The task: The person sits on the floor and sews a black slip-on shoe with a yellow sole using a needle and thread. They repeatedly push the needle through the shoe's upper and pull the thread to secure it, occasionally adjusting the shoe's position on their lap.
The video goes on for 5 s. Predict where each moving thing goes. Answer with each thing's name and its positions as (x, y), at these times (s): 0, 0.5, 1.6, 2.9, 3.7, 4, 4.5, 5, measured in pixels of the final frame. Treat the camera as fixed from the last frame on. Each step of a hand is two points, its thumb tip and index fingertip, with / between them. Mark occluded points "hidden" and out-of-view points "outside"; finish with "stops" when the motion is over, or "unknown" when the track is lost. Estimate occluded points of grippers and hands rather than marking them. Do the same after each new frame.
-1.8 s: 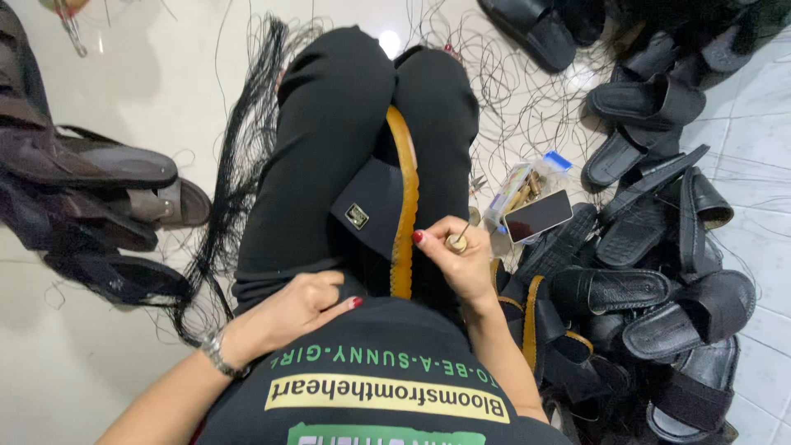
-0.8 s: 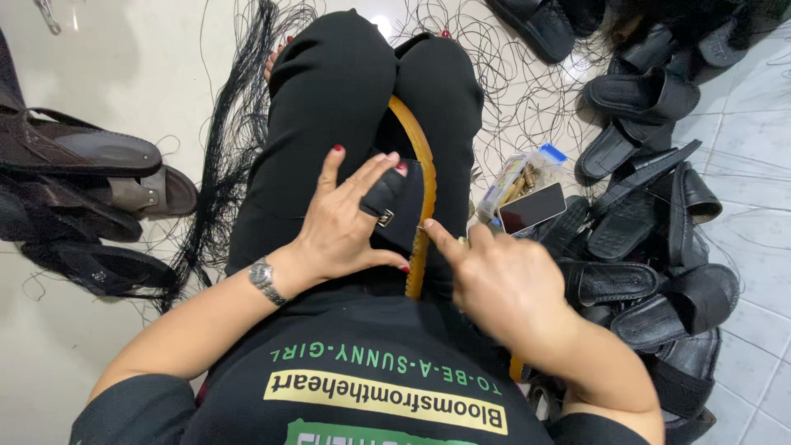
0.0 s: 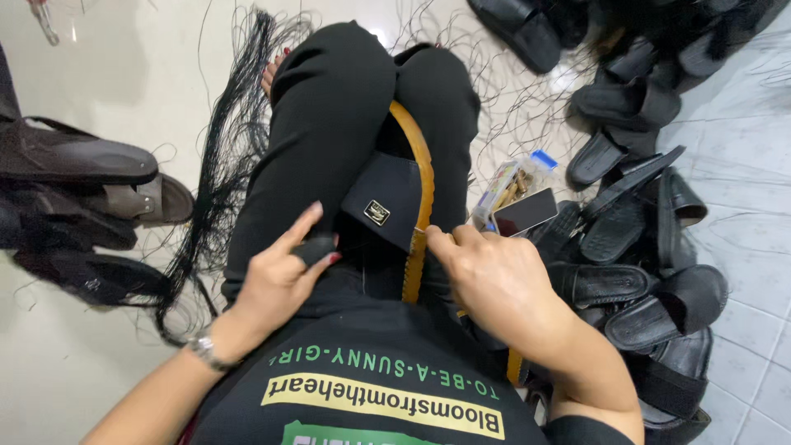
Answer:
wooden-handled sewing awl: (442, 237) (429, 228) (503, 264) hidden (457, 219) (489, 216) (463, 235) (458, 238)
black sewing thread: (363, 269) (367, 264) (445, 252) (439, 236) (414, 229) (436, 225) hidden hidden
left hand: (338, 260)/(335, 231) (376, 245)/(372, 240) (339, 237)/(331, 221) (182, 218)/(175, 217) (335, 289)/(294, 306) (256, 248)/(250, 273) (392, 270)/(384, 164) (408, 270)/(403, 180)
right hand: (449, 252)/(436, 236) (439, 232)/(429, 228) (533, 285)/(513, 263) unknown

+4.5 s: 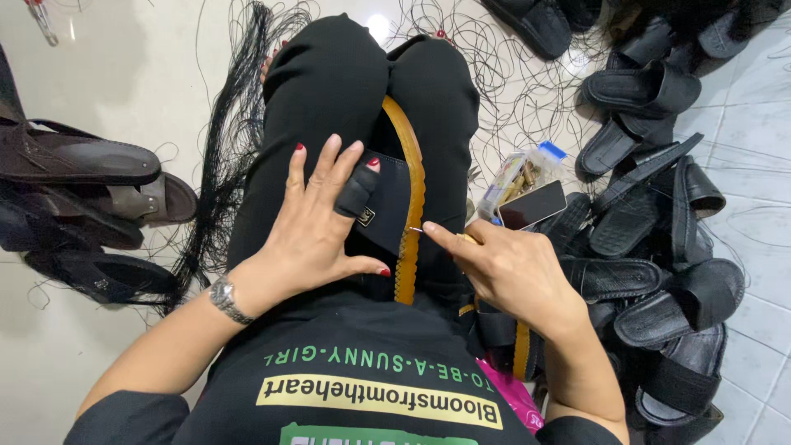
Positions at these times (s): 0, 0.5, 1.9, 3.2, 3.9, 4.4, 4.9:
wooden-handled sewing awl: (457, 237) (453, 239) (423, 209) (483, 258) (517, 209) (471, 227) (442, 225)
black sewing thread: hidden hidden (336, 230) (335, 225) (446, 217) (426, 225) (287, 193)
left hand: (386, 273)/(374, 166) (404, 272)/(396, 180) (302, 250)/(311, 225) (321, 236)/(316, 217) (319, 252)/(319, 231) (350, 255)/(326, 223) (203, 197)/(191, 194)
right hand: (459, 253)/(429, 224) (465, 270)/(432, 224) (420, 220)/(417, 208) (472, 257)/(459, 239) (536, 210)/(532, 208) (433, 216)/(439, 224) (452, 238)/(430, 208)

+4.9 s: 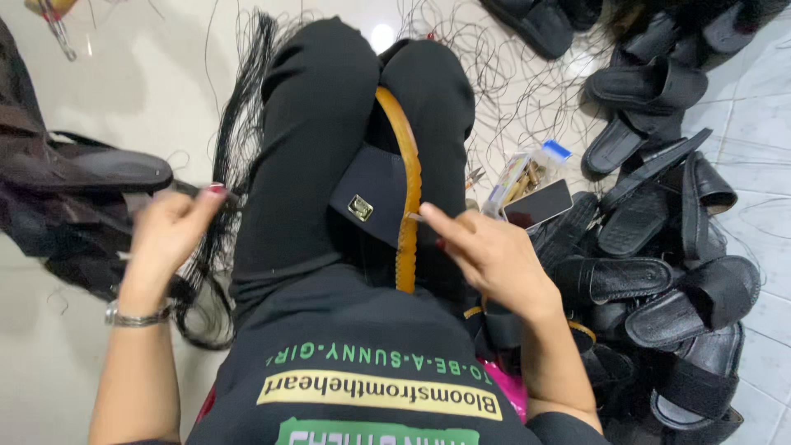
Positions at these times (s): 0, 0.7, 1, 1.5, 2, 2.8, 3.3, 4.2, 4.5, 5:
black slip-on shoe with yellow sole: (382, 194) (392, 200) (404, 203) (379, 202) stops
wooden-handled sewing awl: (439, 226) (450, 228) (449, 237) (431, 228) (418, 219) (458, 251) (438, 236) (480, 231) (442, 220) (457, 232)
black sewing thread: (290, 201) hidden hidden hidden (365, 261) (328, 230) (334, 233) (436, 229) (401, 228) hidden
left hand: (210, 207)/(199, 204) (397, 271)/(388, 176) (415, 269)/(401, 184) (368, 261)/(351, 207) (366, 243)/(369, 233) (318, 235)/(312, 218) (308, 237)/(300, 217) (338, 249)/(329, 225) (339, 301)/(300, 318) (282, 214)/(224, 195)
right hand: (449, 239)/(425, 210) (461, 251)/(417, 215) (455, 255)/(428, 218) (444, 243)/(426, 222) (435, 225)/(425, 222) (428, 239)/(423, 233) (464, 222)/(459, 226) (449, 231)/(445, 237) (411, 212)/(414, 220) (469, 251)/(442, 217)

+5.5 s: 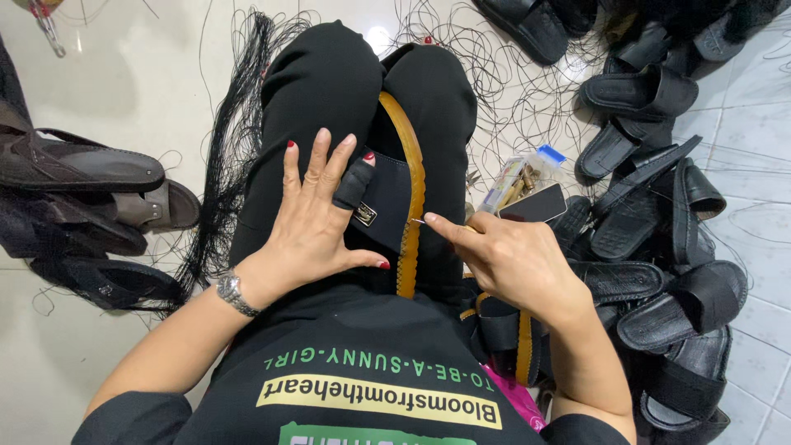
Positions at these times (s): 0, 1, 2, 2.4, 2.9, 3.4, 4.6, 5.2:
wooden-handled sewing awl: (460, 229) (436, 225) (422, 231) (493, 260) (460, 255) hidden (448, 231) (445, 228)
black sewing thread: hidden hidden hidden (326, 228) (330, 227) (438, 215) hidden hidden
left hand: (384, 268)/(370, 160) (408, 266)/(403, 171) (375, 247)/(371, 235) (310, 241)/(303, 224) (307, 225)/(297, 205) (190, 222)/(167, 204) (209, 213)/(181, 192) (404, 266)/(397, 169)
right hand: (464, 250)/(430, 215) (444, 246)/(420, 221) (428, 233)/(426, 233) (494, 289)/(488, 241) (457, 249)/(445, 232) (761, 249)/(790, 261) (454, 239)/(427, 213) (453, 250)/(425, 212)

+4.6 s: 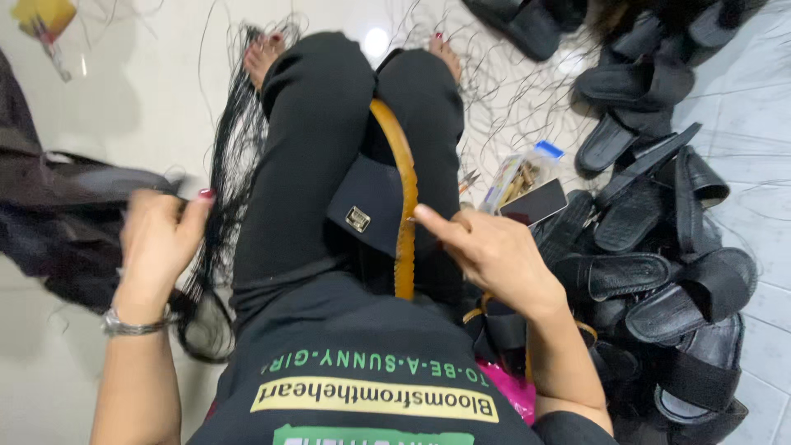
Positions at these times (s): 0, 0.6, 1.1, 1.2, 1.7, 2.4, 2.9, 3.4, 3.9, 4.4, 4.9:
black slip-on shoe with yellow sole: (377, 205) (394, 203) (381, 205) (381, 205) (378, 204) stops
wooden-handled sewing awl: (442, 227) (440, 225) (430, 220) (427, 220) (410, 217) (452, 237) (464, 225) (572, 204) (472, 214) (506, 204) (456, 221)
black sewing thread: hidden hidden hidden hidden (370, 246) (318, 228) (432, 217) (436, 210) (418, 216) hidden hidden
left hand: (213, 221)/(186, 202) (404, 265)/(390, 169) (348, 254)/(336, 210) (322, 267)/(318, 247) (378, 237)/(376, 226) (305, 234)/(300, 217) (295, 238)/(285, 223) (320, 255)/(307, 266) (332, 263)/(298, 276) (329, 294)/(294, 317) (297, 222)/(235, 144)
right hand: (449, 235)/(420, 211) (449, 246)/(420, 210) (431, 231)/(421, 218) (432, 231)/(425, 220) (425, 214)/(417, 212) (422, 252)/(422, 246) (475, 211)/(470, 200) (563, 203)/(570, 178) (442, 209)/(438, 218) (471, 206)/(488, 165) (458, 233)/(427, 209)

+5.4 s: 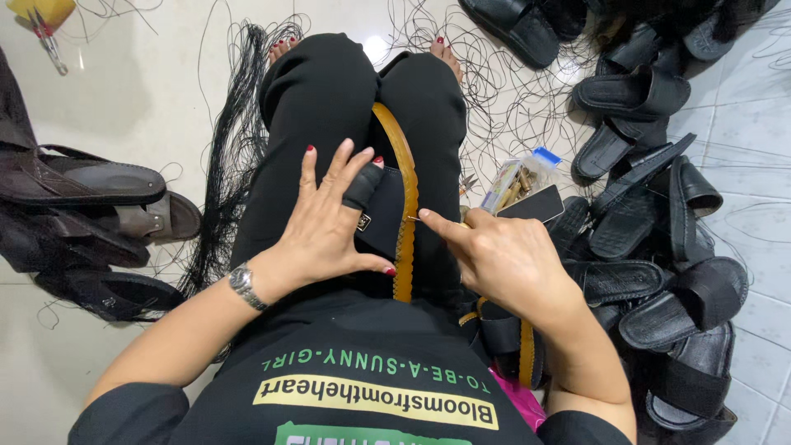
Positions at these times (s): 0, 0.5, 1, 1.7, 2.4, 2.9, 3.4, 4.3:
black slip-on shoe with yellow sole: (386, 206) (383, 211) (385, 182) (369, 191) (366, 205) (372, 206) stops
wooden-handled sewing awl: (452, 225) (437, 223) (441, 191) (417, 199) (407, 223) (458, 246) (458, 250) (520, 204)
black sewing thread: hidden hidden hidden (332, 229) (348, 251) (420, 236) (413, 232) (437, 211)
left hand: (391, 274)/(377, 163) (400, 267)/(389, 173) (372, 259)/(357, 226) (300, 255)/(301, 240) (344, 250)/(339, 242) (341, 246)/(343, 232) (301, 232)/(295, 215) (299, 244)/(299, 224)
right hand: (456, 248)/(425, 211) (440, 241)/(414, 213) (444, 205)/(435, 187) (428, 209)/(415, 199) (419, 233)/(412, 226) (502, 279)/(467, 237) (428, 262)/(429, 265) (526, 209)/(532, 186)

